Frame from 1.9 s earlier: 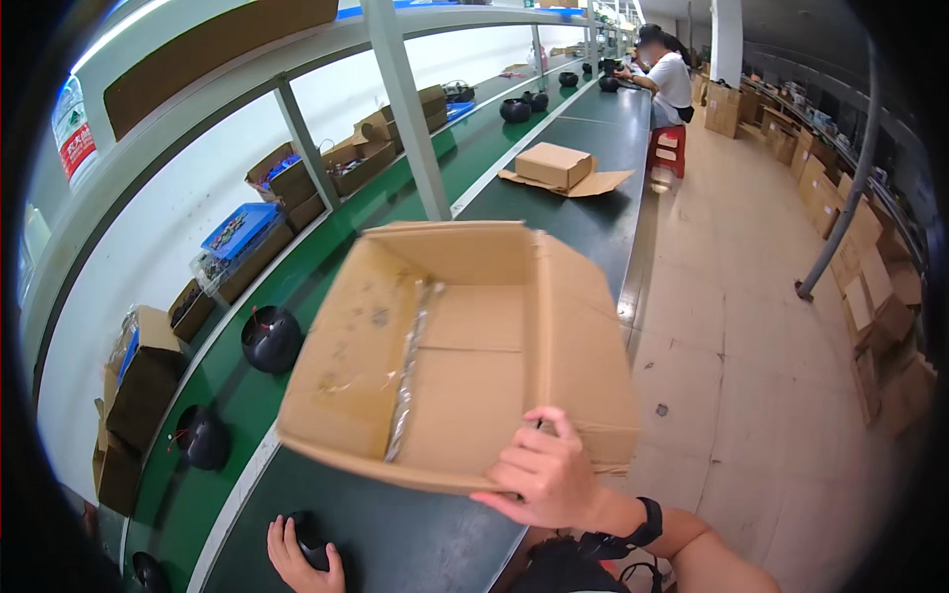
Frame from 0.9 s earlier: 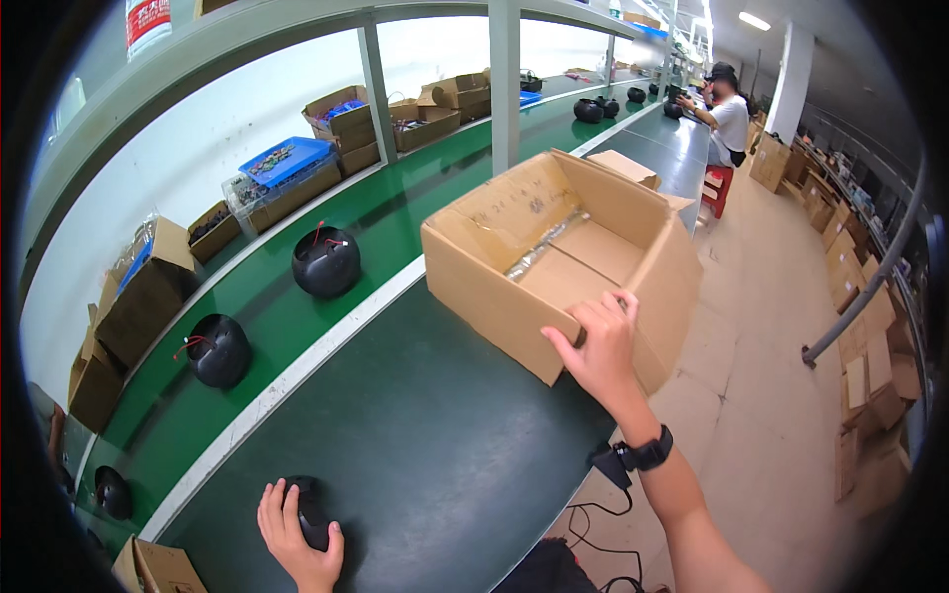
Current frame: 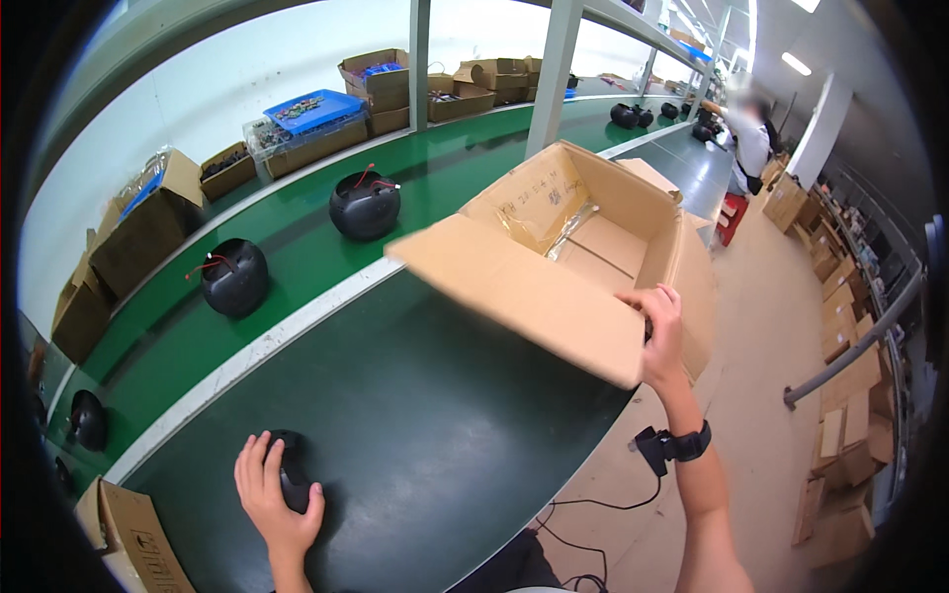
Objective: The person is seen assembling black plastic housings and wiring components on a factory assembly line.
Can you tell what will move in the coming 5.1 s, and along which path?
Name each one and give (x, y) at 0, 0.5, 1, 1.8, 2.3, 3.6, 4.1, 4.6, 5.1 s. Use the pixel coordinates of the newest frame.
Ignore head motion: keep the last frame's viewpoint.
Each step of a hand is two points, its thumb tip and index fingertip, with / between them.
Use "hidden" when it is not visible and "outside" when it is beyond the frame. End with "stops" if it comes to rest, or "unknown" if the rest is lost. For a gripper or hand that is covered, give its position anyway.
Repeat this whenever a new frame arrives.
right hand: (611, 326)/(624, 299) (608, 281)/(619, 245) (568, 302)/(567, 266) (562, 268)/(572, 292) (565, 273)/(581, 315) (503, 223)/(498, 235) (508, 242)/(497, 241) (526, 239)/(523, 246) (528, 226)/(527, 227)

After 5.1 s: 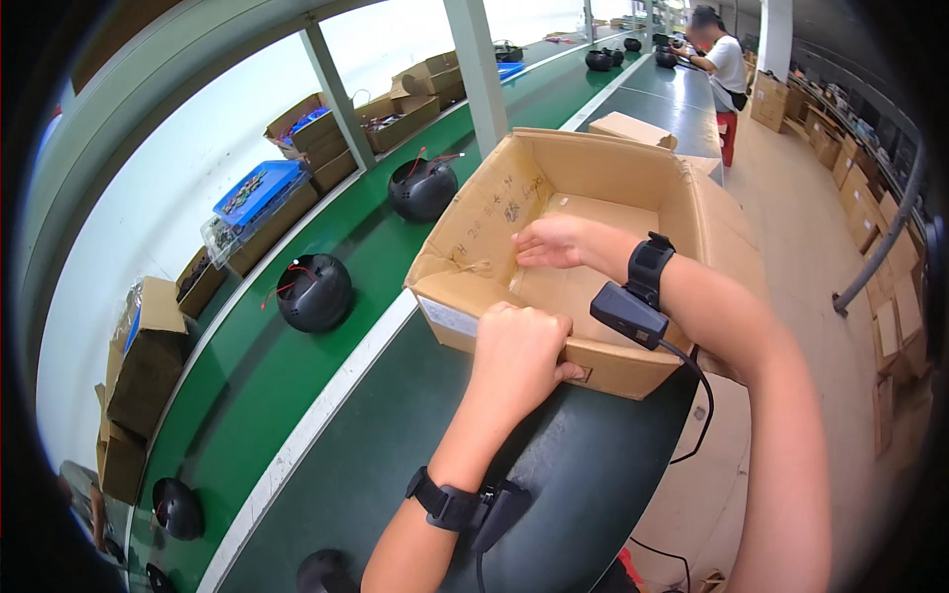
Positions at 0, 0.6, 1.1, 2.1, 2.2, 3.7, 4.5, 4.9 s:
empty open cardboard box: (571, 259) (562, 257) (565, 255) (564, 252) (564, 253) (570, 257) (579, 263) (592, 255)
left hand: (573, 372)/(557, 342) (572, 371)/(560, 339) (575, 371)/(560, 338) (571, 370)/(560, 336) (572, 369)/(562, 334) (538, 348)/(552, 310) (527, 370)/(519, 317) (497, 325)/(496, 301)
right hand: (513, 241)/(514, 238) (506, 260)/(511, 252) (499, 269)/(483, 264) (500, 259)/(492, 257) (501, 260)/(493, 258) (633, 380)/(601, 319) (653, 378)/(622, 333) (679, 372)/(640, 332)

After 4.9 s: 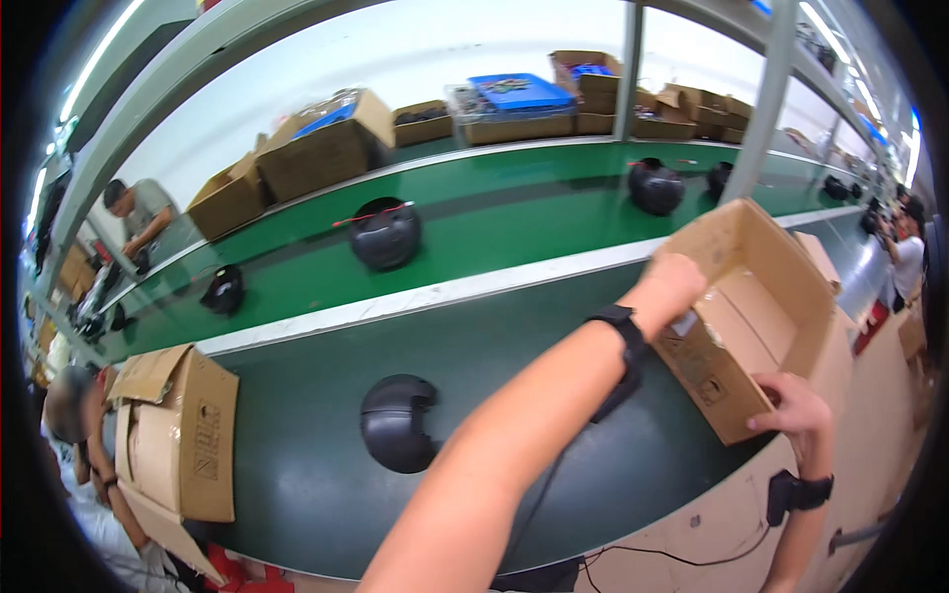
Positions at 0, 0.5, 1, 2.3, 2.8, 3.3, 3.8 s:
empty open cardboard box: (744, 319) (734, 321) (721, 322) (726, 312) stops
black half-shell with red wires: (222, 291) (222, 291) (222, 291) (222, 291) (222, 291) (272, 266) (325, 269)
left hand: (663, 316)/(674, 300) (668, 321)/(680, 300) (641, 321)/(652, 308) (312, 334)/(317, 305) (270, 311)/(244, 300) (305, 315)/(302, 306) (381, 393)/(383, 350)
right hand: (753, 430)/(746, 388) (755, 429)/(749, 393) (742, 435)/(737, 389) (552, 407)/(563, 344) (460, 349)/(463, 332) (460, 338)/(464, 334) (458, 347)/(457, 340)

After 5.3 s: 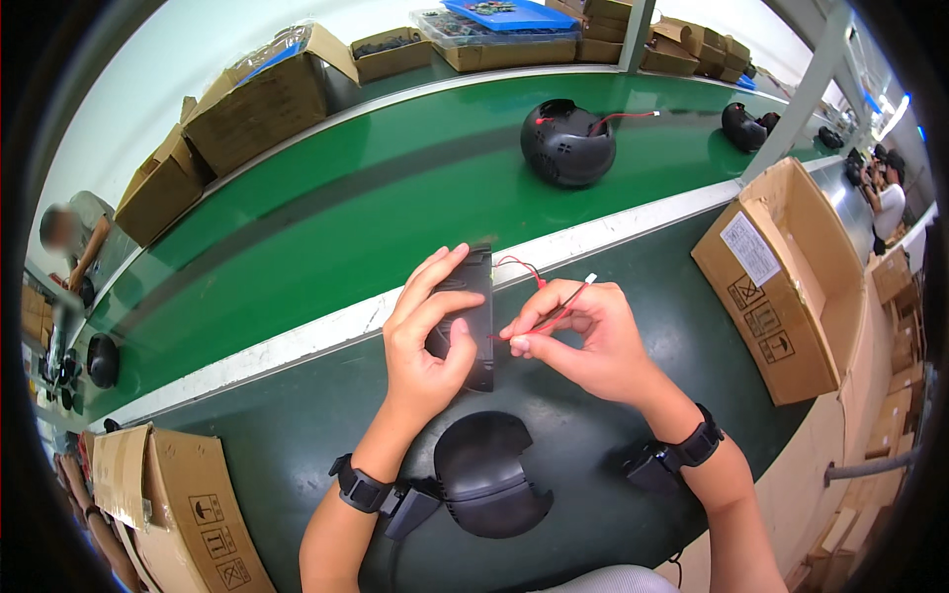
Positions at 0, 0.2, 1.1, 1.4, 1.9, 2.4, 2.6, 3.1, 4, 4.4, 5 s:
plain black plastic half-shell: (489, 473) (489, 473) (489, 473) (489, 473) (489, 473) (489, 473) (489, 473) (489, 473) (597, 460) (626, 387) (623, 363)
black half-shell with red wires: (463, 319) (485, 315) (611, 311) (628, 306) (643, 323) (663, 318) (667, 316) (642, 335) (425, 373) (439, 373) (439, 363)
left hand: (457, 325)/(476, 301) (471, 327)/(488, 308) (474, 338)/(487, 330) (480, 334)/(490, 325) (501, 352)/(518, 333) (497, 346)/(518, 317) (495, 344)/(513, 311) (495, 344)/(514, 308) (498, 340)/(520, 310) (501, 349)/(523, 314) (489, 353)/(519, 310)
right hand: (520, 341)/(515, 331) (516, 330)/(512, 319) (527, 289)/(522, 290) (545, 297)/(550, 291) (533, 336)/(536, 318) (530, 313)/(505, 269) (531, 313)/(508, 268) (541, 314)/(529, 267) (689, 459)/(621, 390) (656, 265)/(649, 281) (643, 447)/(657, 309)

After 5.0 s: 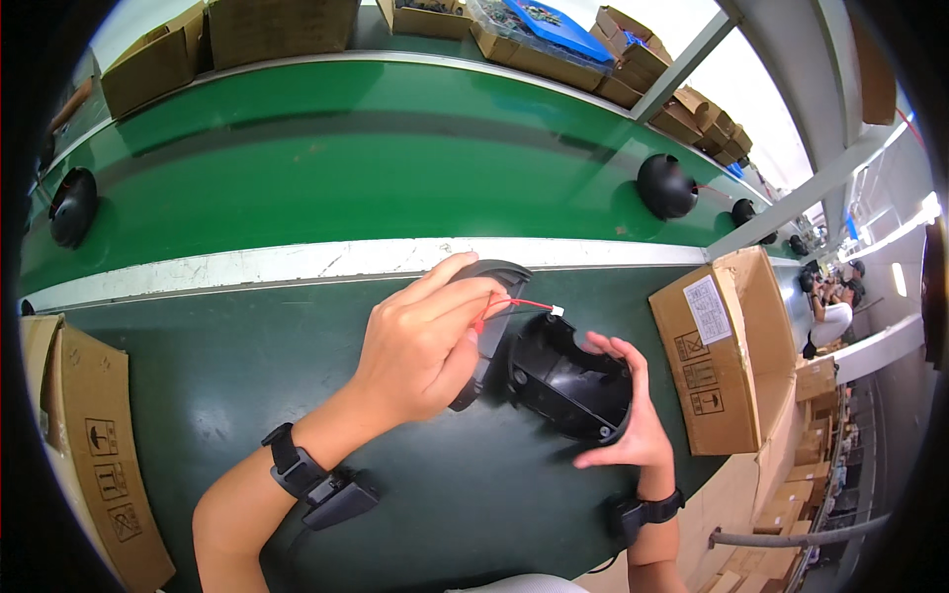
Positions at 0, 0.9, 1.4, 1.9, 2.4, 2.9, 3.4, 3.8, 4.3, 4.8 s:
plain black plastic half-shell: (571, 380) (543, 394) (598, 372) (507, 436) (548, 379) (551, 385) (544, 385) (544, 388) (553, 386) (568, 439)
black half-shell with red wires: (483, 323) (483, 320) (482, 320) (480, 323) (493, 334) (502, 356) (502, 362) (499, 364) (504, 366) (529, 411)
left hand: (455, 335)/(496, 300) (459, 326)/(488, 303) (460, 330)/(494, 299) (458, 333)/(493, 301) (469, 341)/(501, 311) (476, 364)/(513, 329) (485, 380)/(514, 344) (478, 380)/(512, 342) (483, 395)/(515, 354) (513, 447)/(548, 405)
right hand: (575, 464)/(615, 338) (588, 444)/(580, 342) (607, 454)/(641, 334) (499, 507)/(525, 378) (513, 453)/(603, 334) (513, 468)/(580, 337) (495, 462)/(583, 332) (498, 465)/(590, 338) (523, 477)/(585, 337) (619, 398)/(544, 348)

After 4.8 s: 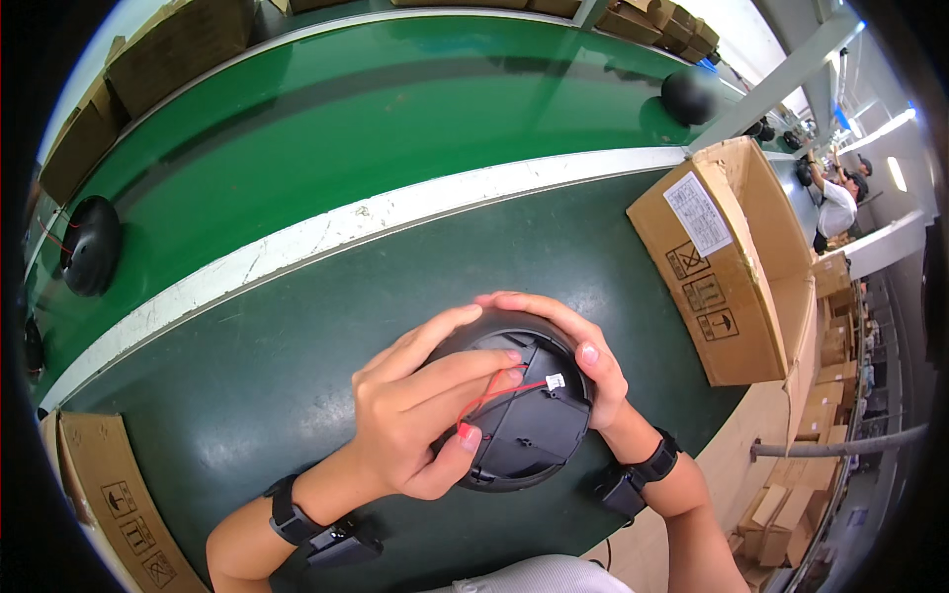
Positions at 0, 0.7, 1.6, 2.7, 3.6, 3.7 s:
plain black plastic half-shell: (540, 408) (582, 333) (545, 382) (461, 348) (491, 340) (491, 341)
black half-shell with red wires: (482, 382) (555, 309) (501, 360) (414, 329) (441, 322) (441, 322)
left hand: (470, 429)/(505, 371) (518, 454)/(462, 272) (535, 474)/(460, 297) (529, 412)/(413, 274) (489, 426)/(403, 250) (487, 424)/(403, 249)
right hand: (592, 351)/(494, 299) (622, 295)/(562, 278) (607, 323)/(523, 319) (517, 493)/(510, 401) (579, 420)/(529, 271) (578, 417)/(526, 284)

